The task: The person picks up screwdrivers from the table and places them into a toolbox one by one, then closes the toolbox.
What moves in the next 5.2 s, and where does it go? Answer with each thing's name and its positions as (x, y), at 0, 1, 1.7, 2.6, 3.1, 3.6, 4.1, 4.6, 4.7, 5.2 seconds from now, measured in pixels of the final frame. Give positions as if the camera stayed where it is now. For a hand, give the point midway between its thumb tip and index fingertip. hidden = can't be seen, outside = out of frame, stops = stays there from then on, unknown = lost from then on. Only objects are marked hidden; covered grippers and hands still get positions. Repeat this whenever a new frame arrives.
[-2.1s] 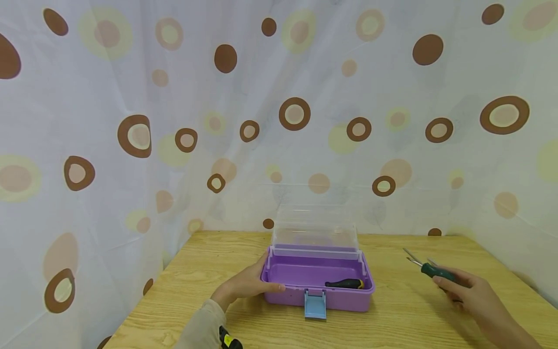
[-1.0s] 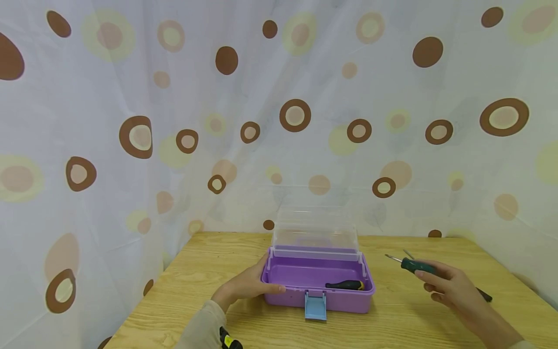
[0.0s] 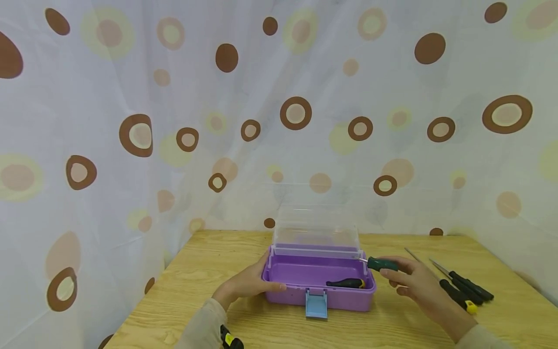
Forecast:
short green-handled screwdriver: (377, 264) (362, 277) hidden hidden hidden hidden hidden hidden hidden hidden
right hand: (380, 260) (362, 266) (372, 256) (376, 256) (385, 257) (395, 257) (408, 257) (423, 260) (427, 260) (438, 262)

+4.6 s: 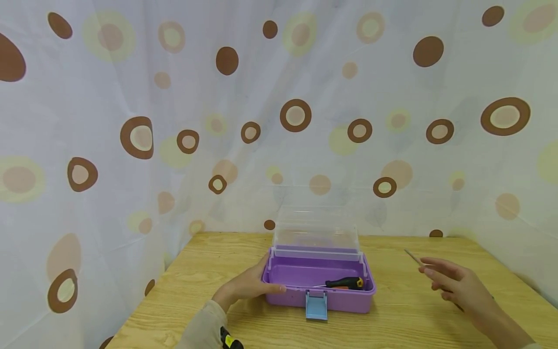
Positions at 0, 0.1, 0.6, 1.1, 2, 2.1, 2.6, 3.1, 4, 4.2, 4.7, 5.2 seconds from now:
long black and yellow screwdriver: (417, 260) (417, 260) (417, 260) (417, 260) (417, 260) (417, 260) (439, 284) (439, 283) (442, 279) (445, 275) (447, 269) (446, 263)
right hand: (423, 261) (426, 261) (438, 263) (454, 268) (455, 283) (455, 285) (456, 295) (457, 296) (464, 287) (467, 284) (474, 275) (468, 269)

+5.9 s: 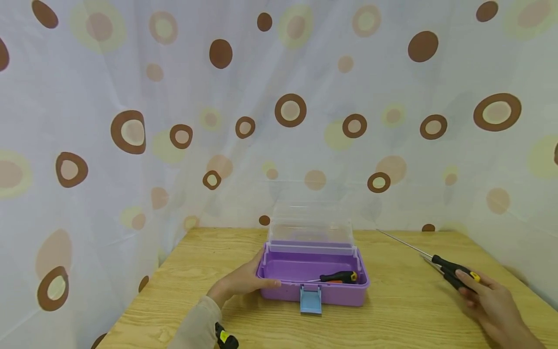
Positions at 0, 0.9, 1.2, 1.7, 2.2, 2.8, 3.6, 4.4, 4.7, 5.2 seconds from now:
long black and yellow screwdriver: (436, 259) (421, 258) (408, 260) (399, 261) (379, 260) (361, 261) (344, 258) (321, 274) stops
right hand: (459, 266) (445, 266) (433, 265) (426, 267) (407, 266) (386, 262) (365, 255) (356, 243) (359, 241) (361, 241)

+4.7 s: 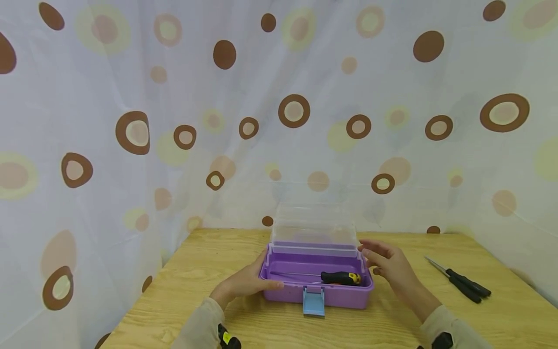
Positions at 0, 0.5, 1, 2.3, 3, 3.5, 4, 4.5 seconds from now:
right hand: (364, 242) (366, 242) (368, 242) (393, 245) (406, 250) (433, 256) (446, 259) (452, 262)

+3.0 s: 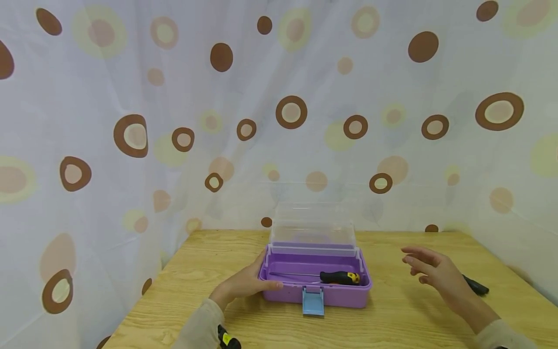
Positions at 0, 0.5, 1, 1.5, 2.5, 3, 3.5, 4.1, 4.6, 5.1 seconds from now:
right hand: (404, 249) (431, 254) (444, 257) (450, 260) (462, 271) (460, 277) (458, 283) (460, 283) (461, 279) (465, 269)

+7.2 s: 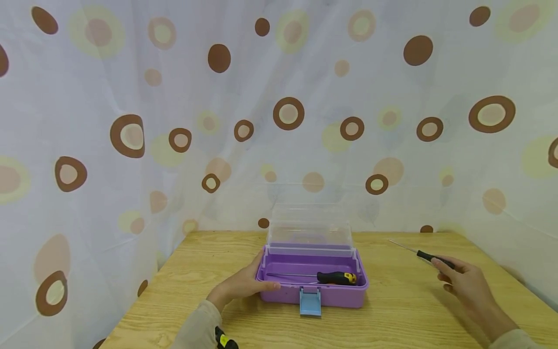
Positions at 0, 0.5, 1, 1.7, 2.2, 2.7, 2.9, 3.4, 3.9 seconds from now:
slim black screwdriver: (421, 254) (412, 252) (395, 250) (372, 243) (353, 237) (342, 236) (337, 238) (332, 240) (329, 240)
right hand: (431, 256) (423, 254) (407, 250) (381, 241) (364, 237) (353, 233) (348, 234) (343, 235) (348, 228)

